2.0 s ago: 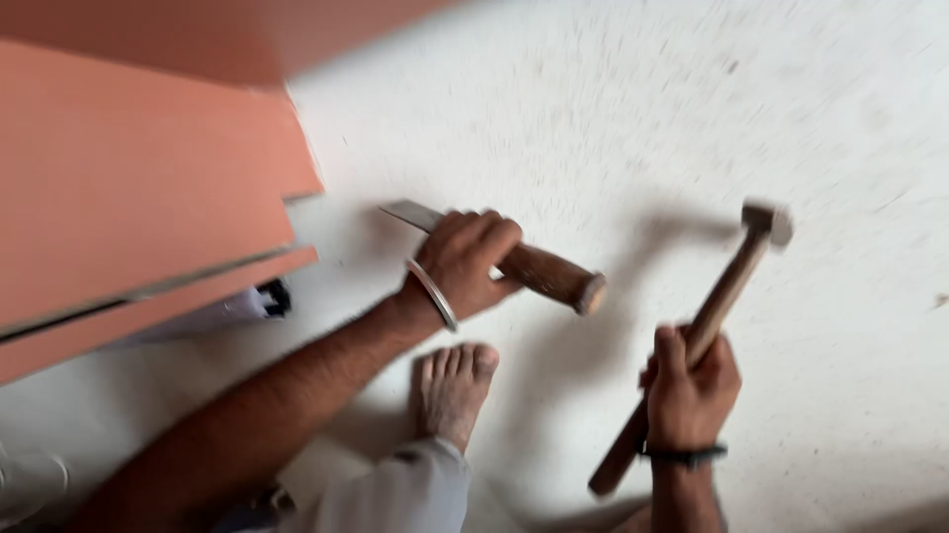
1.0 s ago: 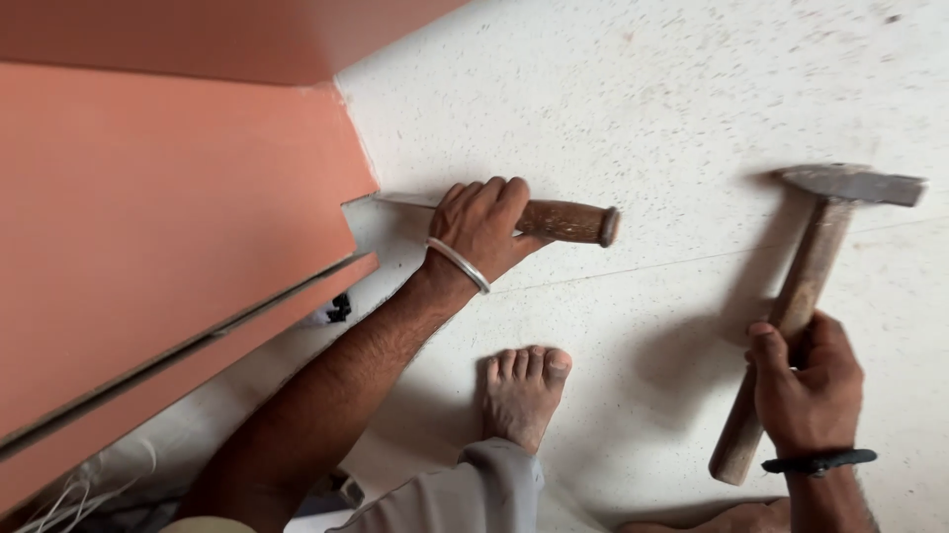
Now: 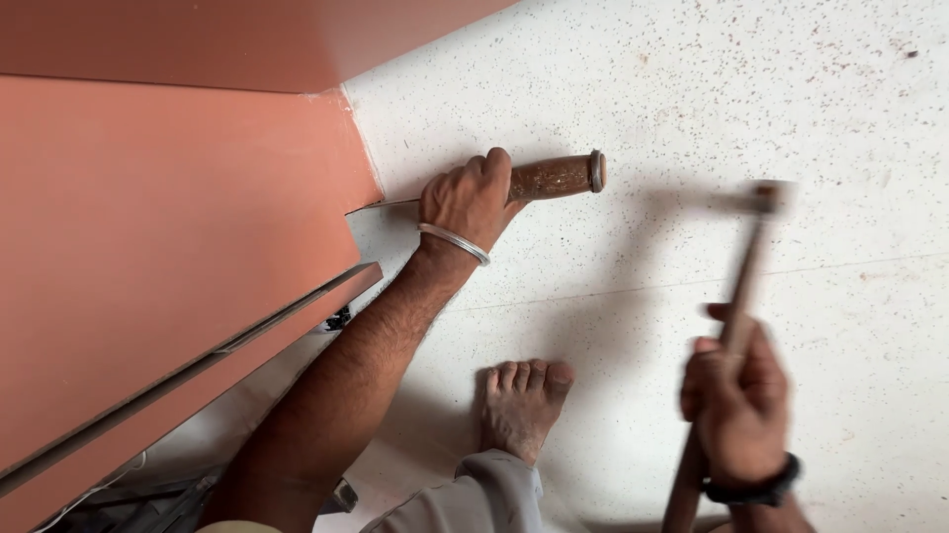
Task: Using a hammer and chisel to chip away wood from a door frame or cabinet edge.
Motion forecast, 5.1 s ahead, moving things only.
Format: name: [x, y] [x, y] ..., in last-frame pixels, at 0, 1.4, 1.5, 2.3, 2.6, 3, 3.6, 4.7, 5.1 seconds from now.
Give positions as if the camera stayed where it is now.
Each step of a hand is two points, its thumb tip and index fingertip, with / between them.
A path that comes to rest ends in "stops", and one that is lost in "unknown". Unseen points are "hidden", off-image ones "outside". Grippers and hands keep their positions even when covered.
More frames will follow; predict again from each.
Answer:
wood-handled chisel: [489, 185] [480, 205] [478, 202] [473, 188] [470, 187] [469, 186] [474, 224] [480, 196] [475, 201]
wood-handled hammer: [730, 349] [647, 340] [641, 344] [619, 321] [613, 325] [636, 315] [586, 374] [704, 351] [607, 341]
left hand: [520, 201]/[495, 173] [535, 223]/[493, 193] [537, 221]/[491, 193] [531, 205]/[482, 175] [528, 204]/[479, 178] [525, 206]/[479, 174] [526, 247]/[484, 222] [536, 217]/[496, 183] [531, 222]/[488, 190]
right hand: [716, 340]/[714, 312] [628, 333]/[664, 272] [638, 330]/[695, 278] [603, 308]/[642, 239] [596, 315]/[636, 249] [617, 312]/[650, 248] [570, 364]/[613, 310] [691, 339]/[748, 276] [636, 324]/[677, 271]

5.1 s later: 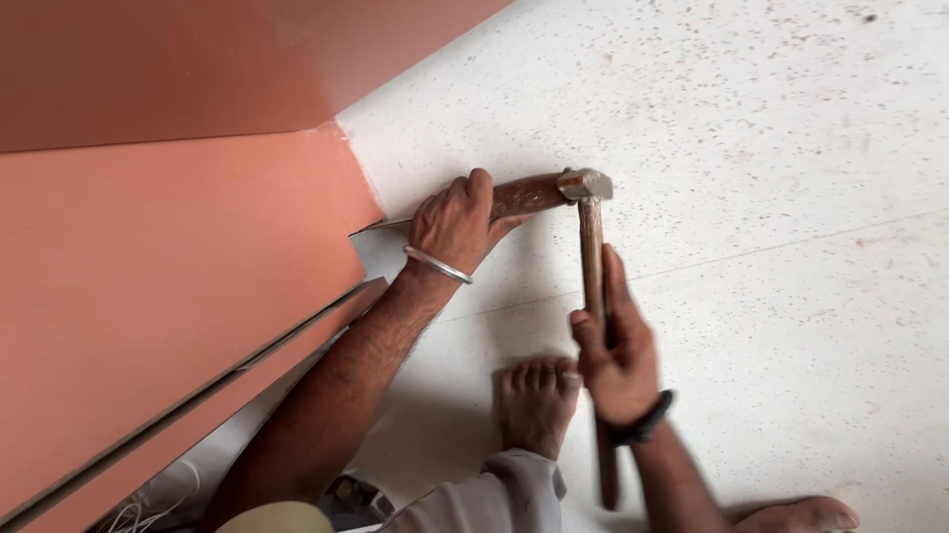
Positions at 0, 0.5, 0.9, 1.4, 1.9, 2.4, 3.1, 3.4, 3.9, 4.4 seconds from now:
wood-handled chisel: [469, 204] [484, 187] [475, 190] [465, 190] [467, 194] [467, 197] [461, 173] [515, 227] [465, 203] [469, 205]
wood-handled hammer: [598, 326] [628, 308] [622, 303] [645, 274] [652, 299] [624, 280] [604, 329] [646, 326] [658, 324] [657, 322]
left hand: [523, 220]/[480, 194] [538, 204]/[489, 177] [525, 200]/[480, 174] [518, 200]/[472, 178] [520, 202]/[470, 172] [519, 207]/[476, 183] [517, 182]/[465, 158] [570, 240]/[525, 205] [522, 219]/[478, 184] [527, 221]/[484, 186]
right hand: [624, 308]/[660, 254] [642, 298]/[705, 246] [653, 279]/[667, 242] [643, 259]/[702, 202] [613, 280]/[635, 209] [602, 272]/[635, 206] [585, 327]/[619, 265] [627, 327]/[666, 266] [640, 322]/[687, 261] [638, 322]/[684, 262]

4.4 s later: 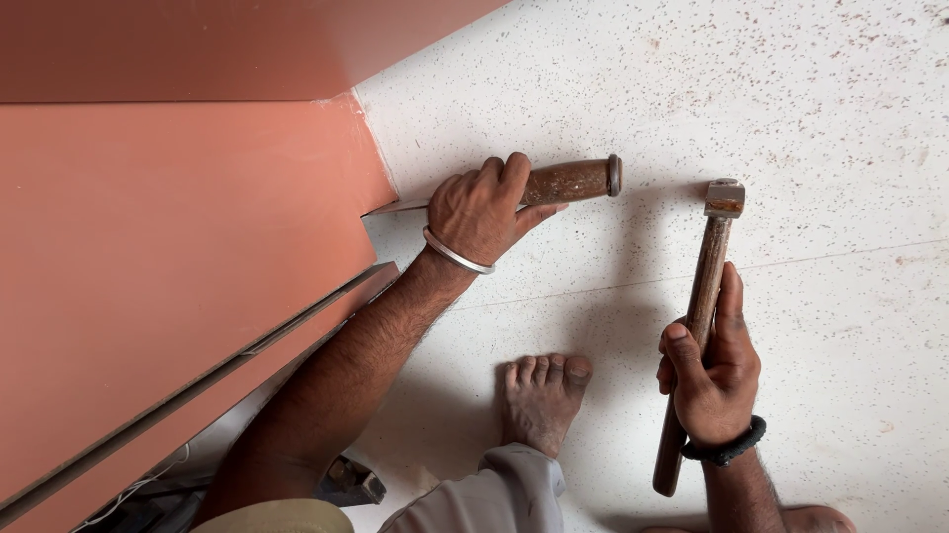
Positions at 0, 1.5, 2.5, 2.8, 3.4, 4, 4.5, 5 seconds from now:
wood-handled chisel: [498, 191] [501, 182] [488, 178] [488, 261] [494, 181] [487, 187] [497, 191] [496, 193]
wood-handled hammer: [697, 326] [736, 284] [640, 312] [653, 333] [679, 295] [622, 304] [667, 314] [704, 301]
left hand: [560, 211]/[516, 171] [555, 192]/[504, 163] [544, 202]/[496, 169] [535, 265]/[494, 246] [554, 194]/[507, 165] [554, 203]/[505, 176] [552, 213]/[506, 176] [555, 205]/[503, 175]
right hand: [677, 325]/[731, 264] [689, 293]/[735, 232] [627, 293]/[676, 220] [638, 314]/[686, 247] [654, 296]/[708, 221] [626, 296]/[655, 238] [667, 308]/[733, 250] [668, 305]/[711, 244]

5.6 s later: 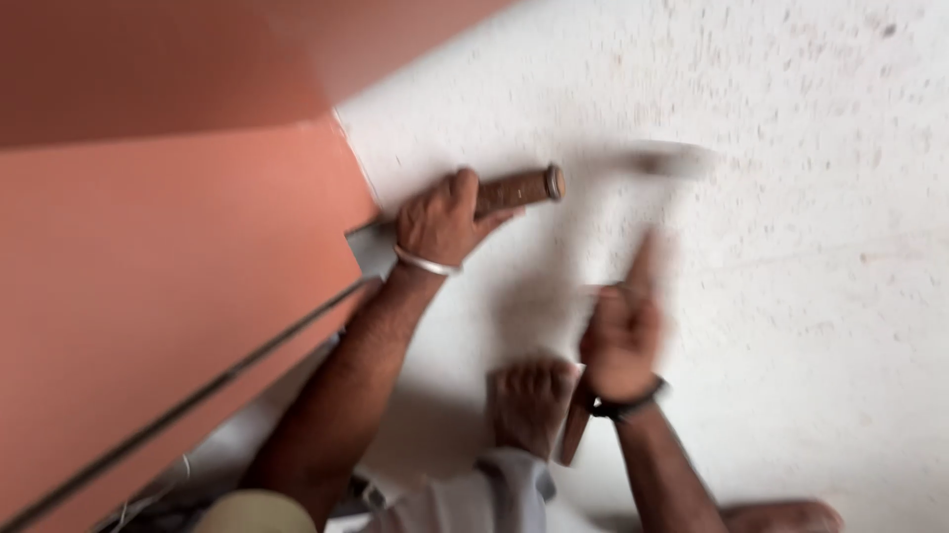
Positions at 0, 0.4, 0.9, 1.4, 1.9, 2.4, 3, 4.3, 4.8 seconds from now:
wood-handled chisel: [460, 201] [448, 199] [455, 217] [443, 220] [448, 214] [440, 214] [442, 242] [429, 295] [458, 236]
wood-handled hammer: [626, 301] [613, 311] [644, 298] [738, 291] [716, 297] [715, 276] [700, 293] [680, 304] [681, 302]
left hand: [514, 223]/[467, 195] [509, 217]/[459, 185] [506, 232]/[469, 192] [499, 226]/[470, 186] [502, 225]/[471, 183] [498, 225]/[467, 185] [508, 249]/[468, 212] [486, 333]/[465, 287] [525, 253]/[508, 210]
right hand: [632, 296]/[696, 243] [622, 293]/[647, 238] [621, 294]/[671, 232] [748, 287]/[734, 257] [727, 287]/[689, 277] [736, 266]/[695, 257] [711, 267]/[677, 282] [682, 291]/[653, 304] [684, 293]/[654, 304]

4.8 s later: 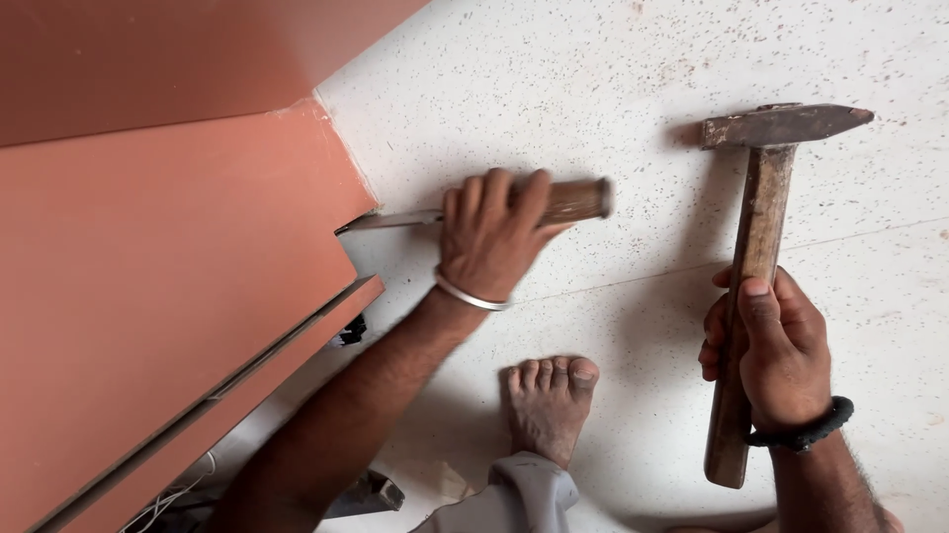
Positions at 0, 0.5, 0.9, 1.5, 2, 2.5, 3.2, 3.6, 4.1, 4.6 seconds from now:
wood-handled chisel: [483, 209] [483, 215] [481, 233] [481, 207] [475, 217] [486, 226] [479, 214] [465, 189] [477, 225] [479, 276]
wood-handled hammer: [753, 284] [753, 282] [751, 286] [756, 286] [756, 283] [754, 278] [756, 281] [758, 285] [754, 274] [749, 264]
left hand: [560, 226]/[541, 176] [556, 240]/[542, 187] [558, 265]/[540, 207] [558, 229]/[522, 173] [551, 235]/[510, 185] [561, 249]/[534, 195] [558, 232]/[520, 178] [540, 203]/[494, 153] [543, 236]/[507, 187] [538, 287]/[529, 261]
right hand: [759, 274]/[717, 286] [756, 277]/[715, 284] [756, 274]/[716, 283] [761, 271]/[720, 279] [757, 269]/[722, 277] [758, 273]/[721, 272] [761, 271]/[723, 274] [762, 274]/[724, 272] [751, 266]/[722, 255] [746, 255]/[717, 249]

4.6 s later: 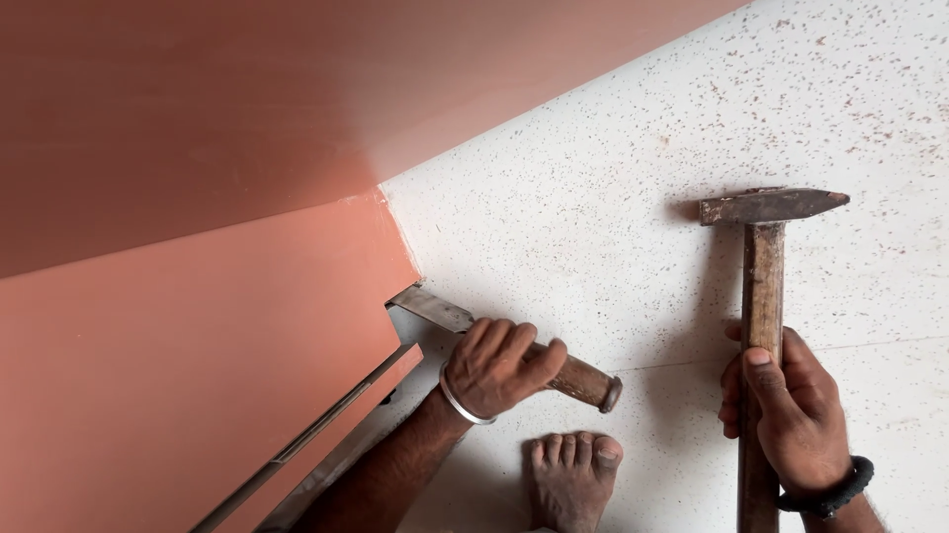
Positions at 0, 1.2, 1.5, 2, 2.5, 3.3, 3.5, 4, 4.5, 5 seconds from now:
wood-handled chisel: [507, 348] [462, 448] stops
wood-handled hammer: [762, 355] [760, 335] [760, 335] [760, 335] [760, 335] [760, 335] [760, 335] [760, 373] [743, 351] [761, 334]
left hand: [562, 362]/[557, 338] [436, 486]/[413, 471] [433, 423]/[417, 441] [425, 425]/[395, 444] [422, 424]/[391, 444] [427, 398]/[389, 417] [433, 393]/[392, 414] [598, 470]/[589, 449] [608, 469]/[600, 435] [462, 373]/[439, 322]
right hand: [758, 346]/[729, 336] [375, 390]/[403, 300] [384, 398]/[410, 306] [396, 396]/[410, 302] [396, 394]/[409, 300] [482, 361]/[492, 330] [649, 393]/[671, 351] [746, 389]/[774, 337] [719, 373]/[755, 316] [737, 383]/[773, 329]

